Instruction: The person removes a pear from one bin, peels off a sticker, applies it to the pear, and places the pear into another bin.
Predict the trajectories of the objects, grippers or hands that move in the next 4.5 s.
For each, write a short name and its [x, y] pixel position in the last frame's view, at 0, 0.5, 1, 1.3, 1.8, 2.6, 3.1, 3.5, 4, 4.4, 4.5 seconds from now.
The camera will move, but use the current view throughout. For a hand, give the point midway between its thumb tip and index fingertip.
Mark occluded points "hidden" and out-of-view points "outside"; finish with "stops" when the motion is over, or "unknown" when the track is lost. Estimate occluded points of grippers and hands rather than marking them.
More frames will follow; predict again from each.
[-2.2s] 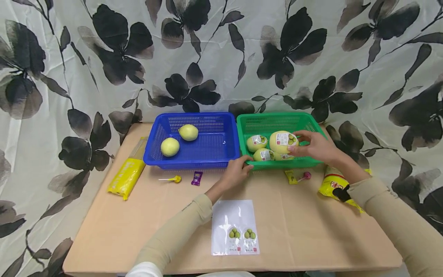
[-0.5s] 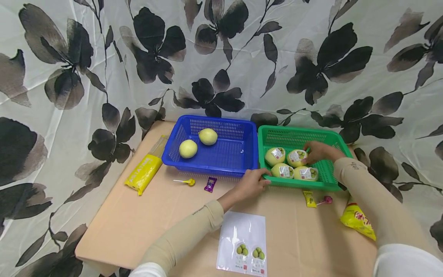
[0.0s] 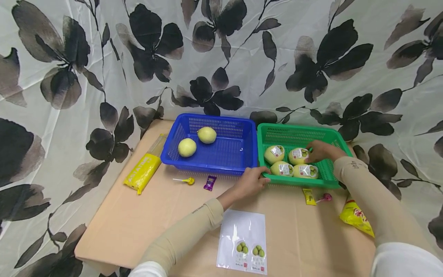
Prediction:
yellow-green pear: [206, 135] [206, 135] [206, 135] [206, 135] [206, 135] [205, 136] [210, 138] [218, 138] [220, 139] [225, 142] [226, 141]
left hand: [270, 178] [271, 178] [271, 178] [261, 172] [189, 162] [179, 165] stops
right hand: [306, 155] [309, 156] [313, 154] [311, 145] [273, 133] [202, 134] [202, 135] [220, 137] [215, 138] [225, 140] [226, 141]

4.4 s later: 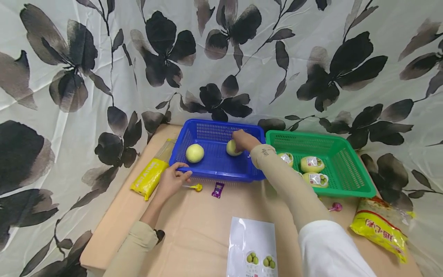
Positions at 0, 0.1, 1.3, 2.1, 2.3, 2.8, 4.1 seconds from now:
yellow-green pear: [235, 148] [235, 147] [252, 185] [261, 206] [260, 206] [258, 205] [257, 194]
left hand: [187, 170] [188, 171] [187, 171] [187, 171] [187, 171] [187, 171] [238, 228]
right hand: [234, 146] [235, 147] [255, 183] [265, 206] [264, 206] [261, 205] [257, 253]

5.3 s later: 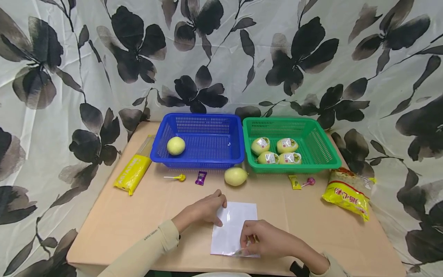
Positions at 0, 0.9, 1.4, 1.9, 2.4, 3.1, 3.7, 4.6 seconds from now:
yellow-green pear: [235, 176] [235, 176] [235, 176] [235, 176] [236, 177] [237, 177] [253, 192] [278, 145]
white sticker with pear picture: [239, 251] [235, 174] [237, 174] [237, 174] [238, 175] [239, 175] [256, 191] [279, 142]
left hand: [221, 219] [226, 180] [232, 176] [232, 175] [233, 176] [232, 175] [252, 168] [257, 168]
right hand: [242, 254] [243, 176] [243, 176] [244, 176] [246, 176] [239, 174] [257, 190] [280, 141]

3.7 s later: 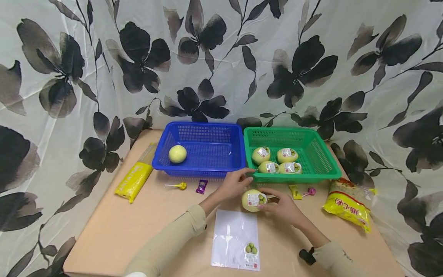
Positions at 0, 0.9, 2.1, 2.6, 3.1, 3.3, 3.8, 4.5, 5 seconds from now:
yellow-green pear: [253, 200] [279, 154] [280, 162] stops
white sticker with pear picture: [256, 199] [279, 150] [280, 159] stops
left hand: [253, 176] [258, 176] [257, 176] [236, 180] [177, 167] [172, 169] stops
right hand: [258, 198] [280, 150] [285, 160] [276, 158] [232, 169] [199, 160] [175, 152] [175, 154] [178, 160]

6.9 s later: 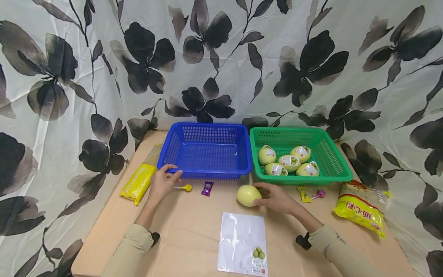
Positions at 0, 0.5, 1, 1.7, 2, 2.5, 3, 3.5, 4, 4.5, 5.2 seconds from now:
white sticker with pear picture: [259, 259] [259, 259] [259, 259] [259, 259] [258, 261] [270, 270] [252, 192] [249, 189] [250, 192] [251, 194] [254, 193]
left hand: [177, 171] [178, 168] [225, 213] [229, 217] [227, 222] [226, 227] [227, 227] [241, 191] [245, 196] [245, 195] [250, 186]
right hand: [253, 194] [258, 194] [256, 245] [258, 252] [259, 255] [279, 269] [261, 194] [256, 189] [258, 194] [264, 197] [251, 195]

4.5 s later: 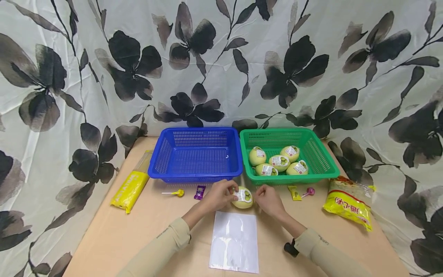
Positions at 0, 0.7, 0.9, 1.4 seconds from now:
yellow-green pear: [242, 198] [243, 197] [246, 201] [276, 186]
white sticker with pear picture: [243, 195] [246, 194] [250, 197] [282, 182]
left hand: [237, 197] [241, 187] [248, 179] [257, 179]
right hand: [255, 197] [243, 197] [248, 201] [279, 189]

